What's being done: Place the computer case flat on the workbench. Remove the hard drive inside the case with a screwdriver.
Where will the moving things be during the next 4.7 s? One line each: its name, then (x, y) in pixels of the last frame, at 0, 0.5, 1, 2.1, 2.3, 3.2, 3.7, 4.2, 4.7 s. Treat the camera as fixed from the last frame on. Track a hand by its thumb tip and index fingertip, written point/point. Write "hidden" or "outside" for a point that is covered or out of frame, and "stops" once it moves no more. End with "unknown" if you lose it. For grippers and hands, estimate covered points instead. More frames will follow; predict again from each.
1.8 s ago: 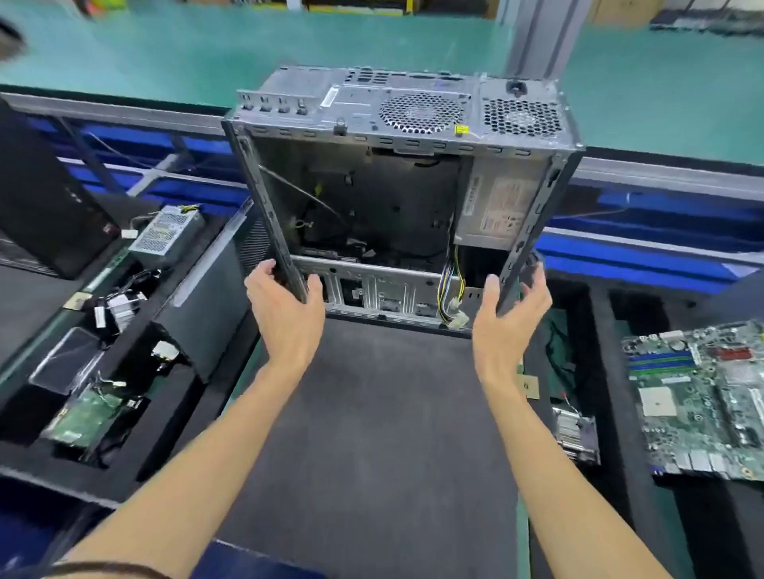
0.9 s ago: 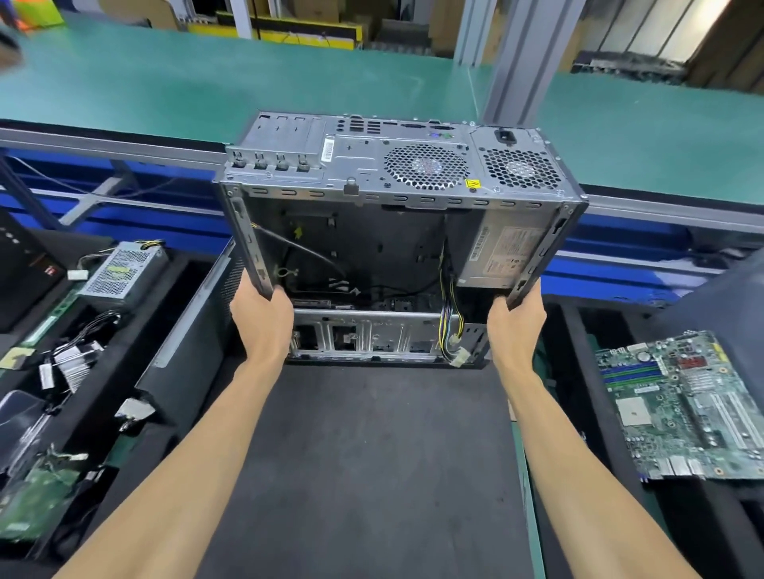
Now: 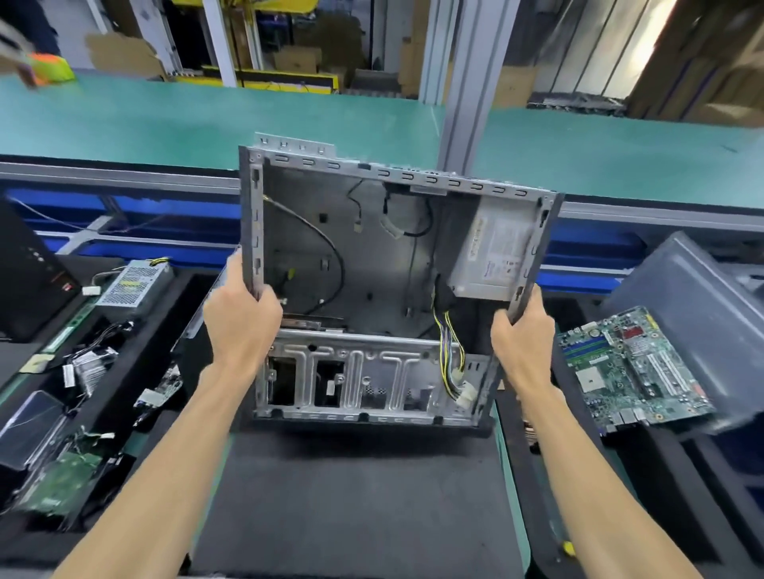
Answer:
open metal computer case: (388, 286) (381, 369) (372, 387) stops
yellow and black screwdriver: (568, 548) (568, 548) (568, 548) (568, 548) (568, 548) (568, 548) (569, 538) (616, 457) (446, 337)
left hand: (258, 287)/(247, 255) (264, 308)/(268, 296) (274, 334)/(279, 328) (349, 294)/(337, 273) (402, 302)/(407, 293) (590, 561)/(574, 532) (591, 521)/(578, 527) (636, 501)/(633, 509) (303, 369)/(317, 365)
right hand: (505, 312)/(512, 293) (500, 337)/(517, 283) (481, 347)/(490, 303) (477, 307)/(494, 281) (524, 311)/(527, 295) (618, 536)/(605, 528) (606, 549)/(601, 532) (644, 450)/(644, 465) (480, 314)/(467, 301)

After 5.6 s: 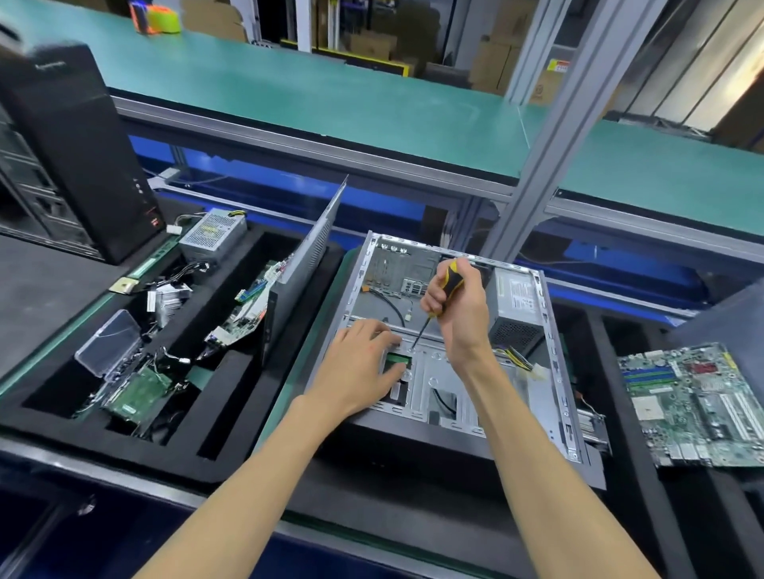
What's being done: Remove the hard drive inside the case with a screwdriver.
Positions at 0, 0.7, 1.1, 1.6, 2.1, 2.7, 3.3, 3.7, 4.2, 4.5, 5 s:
yellow and black screwdriver: (442, 296) (431, 298) (437, 299) (427, 304) (428, 299) (432, 301) (432, 300) (432, 305) (437, 302) (437, 305) (426, 299)
right hand: (454, 260)/(439, 283) (435, 260)/(422, 280) (440, 261)/(430, 280) (427, 271)/(430, 292) (436, 246)/(412, 276) (442, 248)/(421, 282) (442, 248)/(419, 281) (436, 257)/(435, 287) (455, 250)/(432, 280) (446, 256)/(441, 286) (439, 250)/(414, 280)

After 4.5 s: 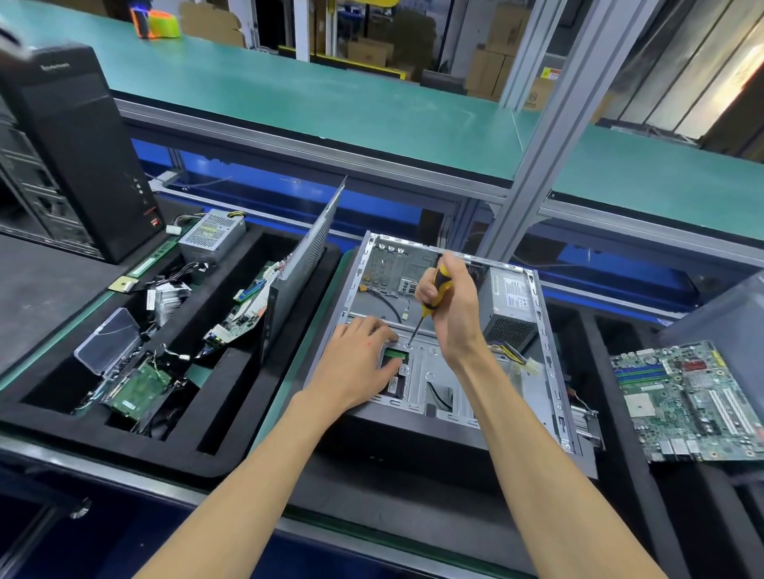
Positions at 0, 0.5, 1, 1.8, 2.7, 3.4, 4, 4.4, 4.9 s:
yellow and black screwdriver: (433, 301) (423, 295) (421, 294) (418, 293) (427, 292) (434, 293) (436, 292) (432, 292) (429, 291)
right hand: (442, 252)/(438, 282) (436, 246)/(412, 276) (426, 247)/(406, 275) (422, 244)/(414, 265) (441, 247)/(415, 262) (455, 244)/(425, 263) (456, 255)/(436, 243) (450, 252)/(424, 261) (445, 252)/(423, 260)

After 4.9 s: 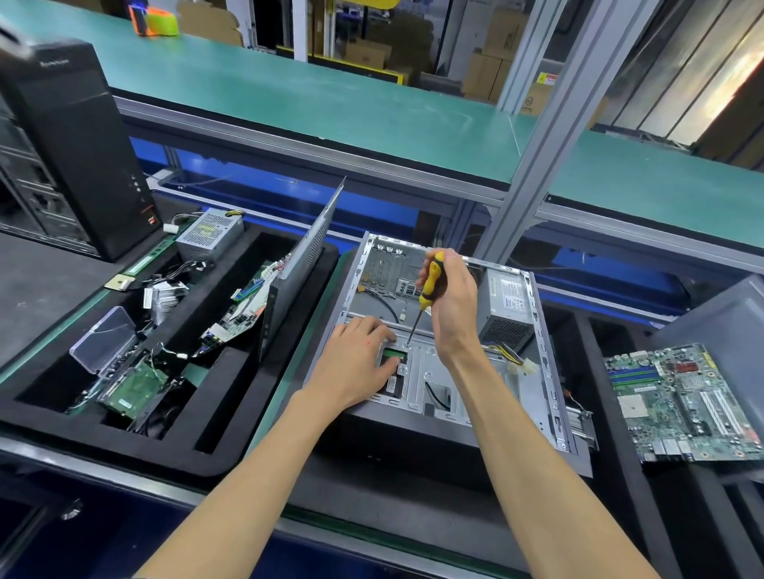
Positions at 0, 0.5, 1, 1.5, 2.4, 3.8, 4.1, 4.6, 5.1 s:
yellow and black screwdriver: (429, 291) (422, 293) (432, 304) (436, 296) (425, 310) (423, 314) (430, 309) (428, 304) (423, 312)
left hand: (400, 353)/(395, 334) (400, 353)/(395, 334) (399, 353)/(395, 335) (388, 292)/(397, 287) (454, 314)/(456, 292) (451, 292)/(427, 281) (454, 300)/(455, 284) (453, 298)/(451, 280) (466, 293)/(428, 277)
right hand: (444, 254)/(423, 261) (436, 248)/(416, 269) (442, 251)/(429, 283) (403, 285)/(417, 312) (404, 336)/(401, 349) (406, 325)/(413, 345) (408, 325)/(408, 346) stops

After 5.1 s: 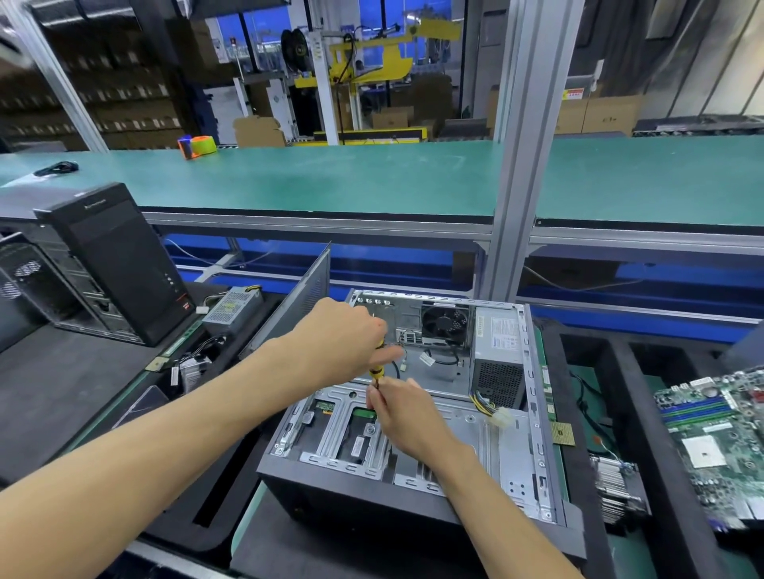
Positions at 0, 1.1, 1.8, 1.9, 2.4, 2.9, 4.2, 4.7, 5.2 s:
yellow and black screwdriver: (377, 368) (370, 367) (380, 366) (381, 367) (379, 365) (380, 367) (377, 360) (376, 355) (371, 344)
left hand: (404, 345)/(372, 332) (390, 341)/(350, 341) (392, 355)/(390, 340) (385, 355)/(400, 345) (388, 361)/(399, 340) (389, 354)/(396, 335) (389, 337)/(383, 334) (387, 336)/(385, 324) (387, 324)/(373, 312)
right hand: (371, 383)/(377, 404) (369, 382)/(378, 399) (371, 382)/(381, 406) (371, 382)/(379, 404) (372, 383)/(381, 405) (371, 381)/(378, 402) (370, 379)/(357, 376) stops

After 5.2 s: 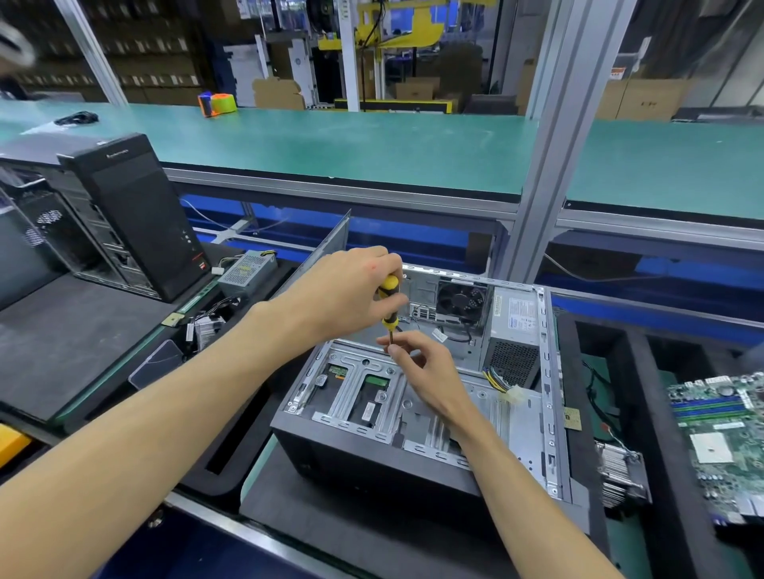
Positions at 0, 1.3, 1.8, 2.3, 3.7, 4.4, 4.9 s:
yellow and black screwdriver: (390, 313) (376, 315) (376, 321) (382, 323) (369, 344) (380, 343) (381, 348)
left hand: (409, 292)/(396, 280) (391, 297)/(375, 289) (390, 303)/(378, 297) (397, 305)/(384, 297) (380, 326)/(367, 319) (384, 323)/(399, 316) (395, 335)/(399, 322)
right hand: (391, 345)/(377, 341) (401, 359)/(402, 358) (417, 379)/(412, 376) (422, 389)/(415, 388) (375, 375)/(371, 382) (376, 373)/(377, 379) (379, 379)/(377, 378)

